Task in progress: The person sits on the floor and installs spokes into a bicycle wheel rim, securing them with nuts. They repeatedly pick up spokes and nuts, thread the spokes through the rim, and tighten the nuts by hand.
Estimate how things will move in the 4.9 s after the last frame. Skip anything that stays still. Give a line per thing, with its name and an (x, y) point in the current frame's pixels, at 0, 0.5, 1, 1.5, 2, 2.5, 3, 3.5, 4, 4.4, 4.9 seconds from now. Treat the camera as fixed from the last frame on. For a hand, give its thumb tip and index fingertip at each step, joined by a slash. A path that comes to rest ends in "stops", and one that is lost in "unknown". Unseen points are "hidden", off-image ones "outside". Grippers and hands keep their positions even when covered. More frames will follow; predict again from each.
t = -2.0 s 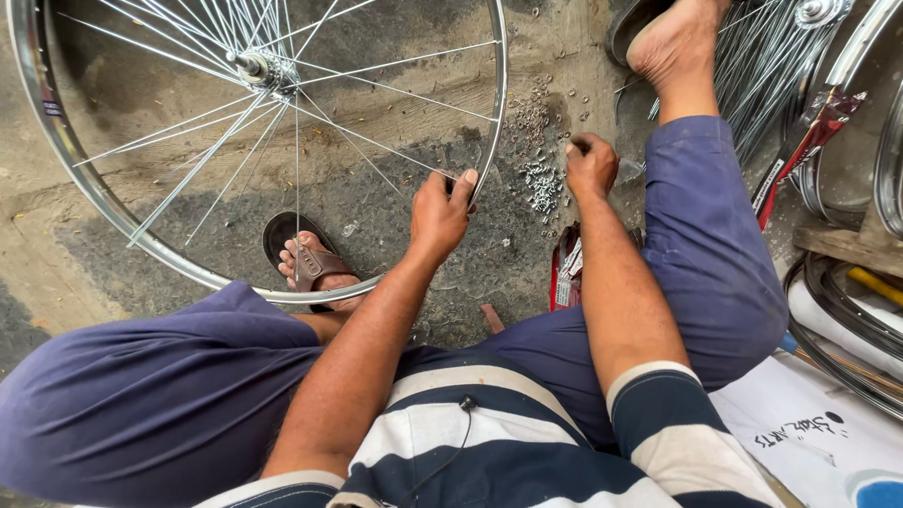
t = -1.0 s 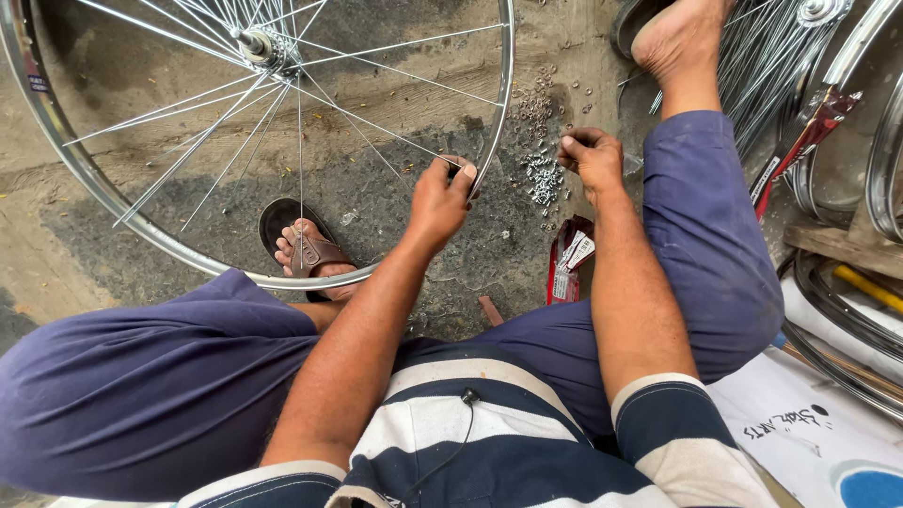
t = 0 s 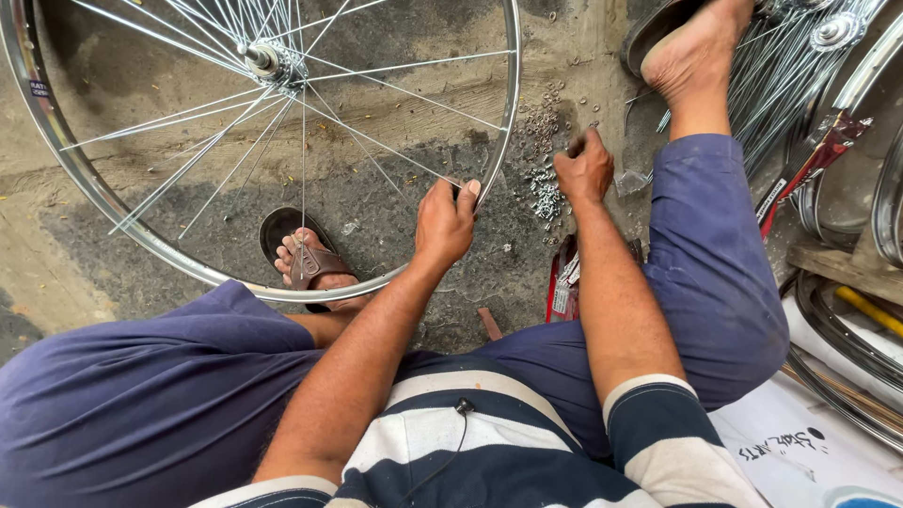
silver spoked bicycle wheel: (271, 66) (280, 73) (294, 53) (318, 68) (315, 58) (310, 50) (306, 49) (307, 83) (316, 100) (303, 79) (294, 35)
left hand: (475, 187)/(466, 192) (479, 196)/(474, 194) (478, 168)/(470, 173) (496, 155)/(498, 163) (499, 157)/(501, 159) (491, 159)/(492, 160) (452, 170)/(434, 153) (469, 168)/(460, 166) (469, 163)/(459, 164) (471, 167)/(465, 168) (483, 175)/(475, 177)
right hand: (572, 155)/(571, 147) (560, 125)/(561, 118) (547, 134)/(553, 127) (508, 172)/(514, 166) (514, 178)/(510, 165) (515, 162)/(520, 151) (531, 111)/(535, 102) (521, 135)/(528, 124) (485, 190)/(505, 178) (486, 186)/(502, 176) (548, 141)/(554, 130)

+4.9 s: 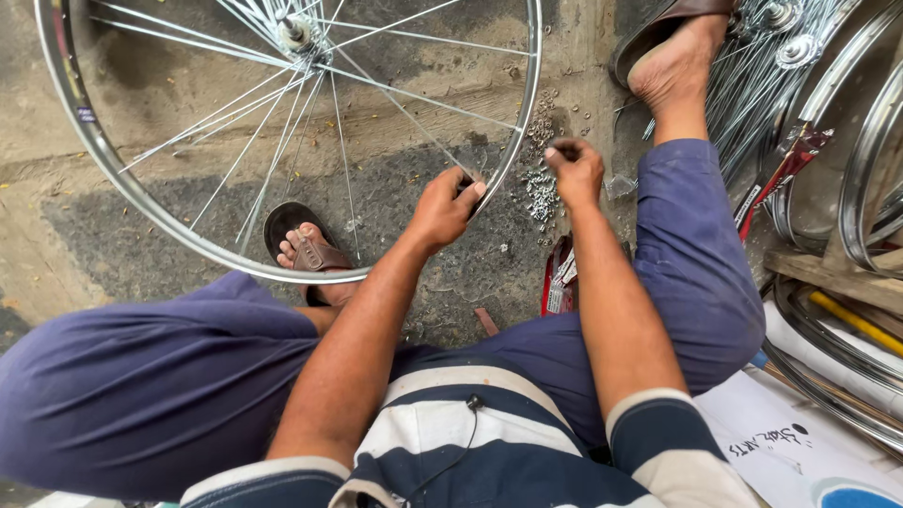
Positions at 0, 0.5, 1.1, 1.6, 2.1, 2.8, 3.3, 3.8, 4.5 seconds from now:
right hand: (545, 154)/(551, 144) (542, 131)/(548, 127) (560, 130)/(560, 124) (557, 161)/(552, 156) (545, 160)/(546, 160) (564, 173)/(562, 161) (558, 184)/(565, 170) (562, 177)/(564, 163) (521, 165)/(524, 158)

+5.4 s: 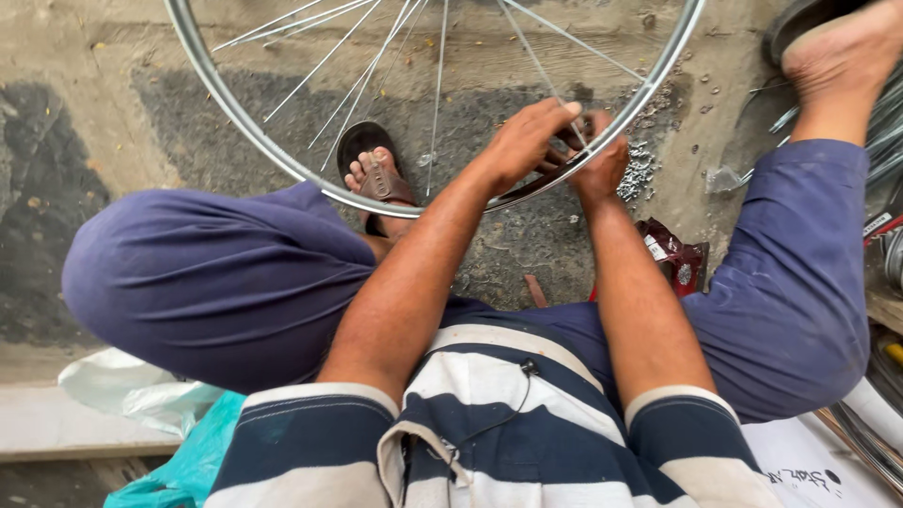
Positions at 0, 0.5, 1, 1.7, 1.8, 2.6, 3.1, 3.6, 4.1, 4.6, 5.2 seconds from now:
silver spoked bicycle wheel: (435, 21) (435, 12) outside outside outside outside outside outside outside outside outside
small silver spoke nut: hidden hidden (594, 158) (580, 137) (582, 134) hidden hidden hidden hidden hidden hidden
left hand: (571, 106)/(573, 129) (569, 108)/(566, 132) (575, 135)/(556, 117) (572, 134)/(576, 133) (572, 132)/(572, 135) (571, 130)/(571, 132) (577, 144)/(573, 138) (574, 146)/(573, 139) (548, 144)/(545, 129) (559, 168)/(558, 154) (581, 141)/(573, 128)
right hand: (570, 136)/(575, 123) (518, 154)/(518, 141) (607, 160)/(610, 151) (588, 139)/(596, 127) (590, 136)/(605, 125) (607, 148)/(613, 137) (590, 152)/(591, 141) (582, 141)/(593, 134) (637, 128)/(634, 124) (550, 103)/(557, 96) (634, 109)/(621, 103)

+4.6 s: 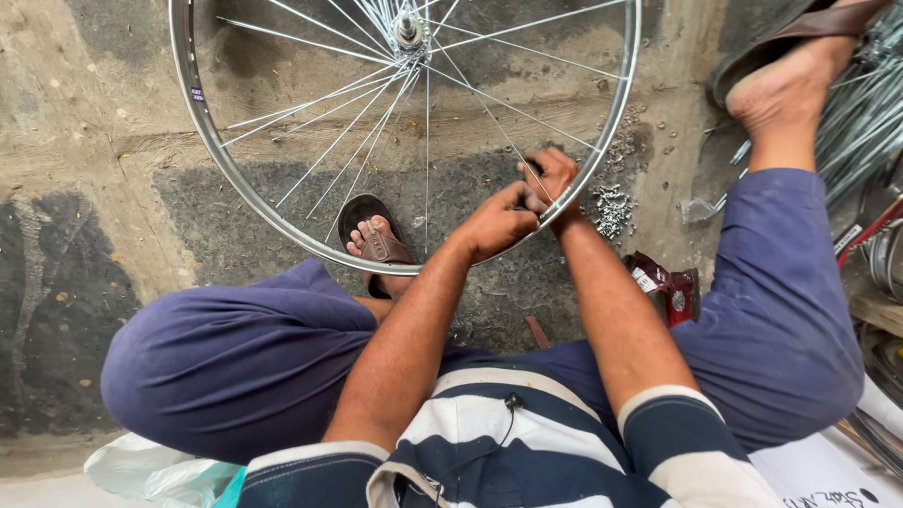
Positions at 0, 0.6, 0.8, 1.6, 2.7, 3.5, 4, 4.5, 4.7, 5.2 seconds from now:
silver spoked bicycle wheel: (409, 45) (409, 61) (433, 79) (428, 62) (404, 41) (441, 73) (459, 57) (443, 64) (437, 67) (405, 71)
left hand: (535, 224)/(533, 211) (551, 199)/(544, 187) (568, 184)/(566, 176) (564, 188)/(561, 179) (403, 105)/(397, 100) (414, 141)/(415, 124) (529, 152)/(520, 157) (407, 61)/(413, 54) (405, 71)/(411, 63) (356, 98)/(333, 111)
right hand: (522, 165)/(528, 158) (599, 164)/(587, 159) (582, 188)/(585, 188) (565, 198)/(567, 189) (594, 185)/(598, 176) (598, 188)/(605, 184) (607, 184)/(614, 179) (606, 188)/(614, 184) (609, 187)/(615, 182) (553, 128)/(554, 128)

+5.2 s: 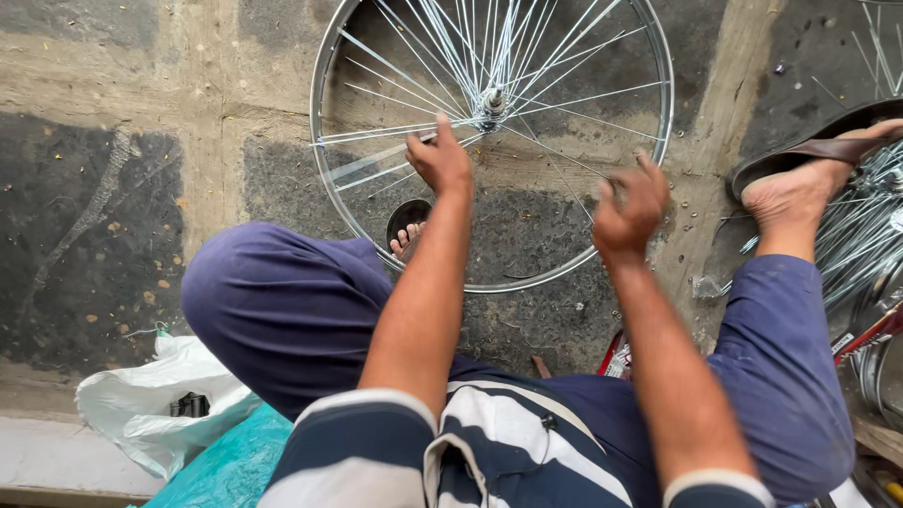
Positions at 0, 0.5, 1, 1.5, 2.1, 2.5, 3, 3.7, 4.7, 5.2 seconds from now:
silver spoked bicycle wheel: (491, 110) (504, 120) (508, 111) (487, 112) (463, 130) (465, 130) (470, 126) (483, 105) stops
left hand: (444, 121)/(418, 127) (462, 163)/(450, 154) (514, 180)/(514, 184) (540, 237)/(530, 235) (563, 241)/(557, 244) (564, 244)/(557, 240) (566, 245)/(559, 244) (578, 253)/(566, 256) (587, 254)/(574, 251) (588, 254)/(571, 258)
right hand: (612, 185)/(612, 186) (562, 115)/(560, 124) (551, 195)/(550, 193) (588, 244)/(594, 241) (596, 268)/(600, 261) (574, 263)/(592, 259) (575, 266)/(592, 265) (618, 255)/(625, 250) (614, 262)/(618, 256) (601, 266)/(606, 270)

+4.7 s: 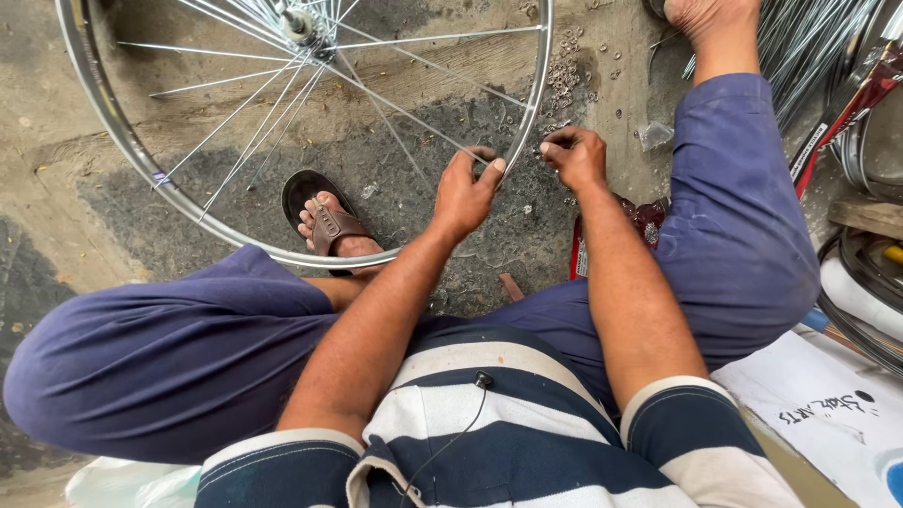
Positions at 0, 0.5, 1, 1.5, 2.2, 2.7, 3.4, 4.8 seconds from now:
silver spoked bicycle wheel: (306, 38) (304, 34) (308, 39) (310, 25) (331, 54) (329, 69) (323, 62) (303, 4)
left hand: (498, 162)/(487, 163) (499, 162)/(486, 172) (497, 160)/(484, 163) (497, 147)/(487, 155) (484, 145)/(484, 155) (489, 138)/(487, 156) (485, 138)/(486, 160) (505, 152)/(489, 160)
right hand: (545, 148)/(547, 141) (536, 157)/(543, 159) (553, 133)/(553, 130) (529, 149)/(529, 138) (552, 112)/(556, 99) (507, 171)/(530, 157) (502, 167)/(523, 157) (598, 132)/(604, 126)

